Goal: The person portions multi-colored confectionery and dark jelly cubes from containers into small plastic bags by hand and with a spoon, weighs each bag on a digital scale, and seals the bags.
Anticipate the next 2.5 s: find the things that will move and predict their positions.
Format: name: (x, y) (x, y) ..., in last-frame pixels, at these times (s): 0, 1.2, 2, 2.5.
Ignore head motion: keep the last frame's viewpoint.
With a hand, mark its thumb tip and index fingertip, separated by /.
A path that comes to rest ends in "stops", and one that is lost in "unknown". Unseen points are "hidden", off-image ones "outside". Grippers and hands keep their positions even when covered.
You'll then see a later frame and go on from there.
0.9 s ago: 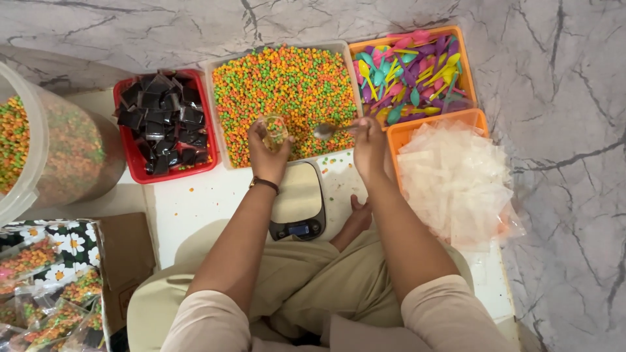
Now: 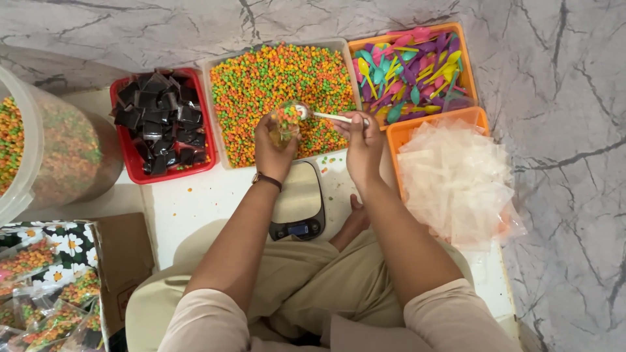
small clear plastic bag of colorful candy: (285, 123) (267, 177) (294, 198) (288, 194)
metal spoon: (326, 115) (331, 132) stops
left hand: (299, 138)/(269, 115) (288, 184)/(255, 160) (241, 230)/(211, 204) (251, 231)/(246, 220)
right hand: (361, 115)/(350, 116) (275, 187)/(274, 184) (314, 189)/(319, 175) (321, 180)/(326, 177)

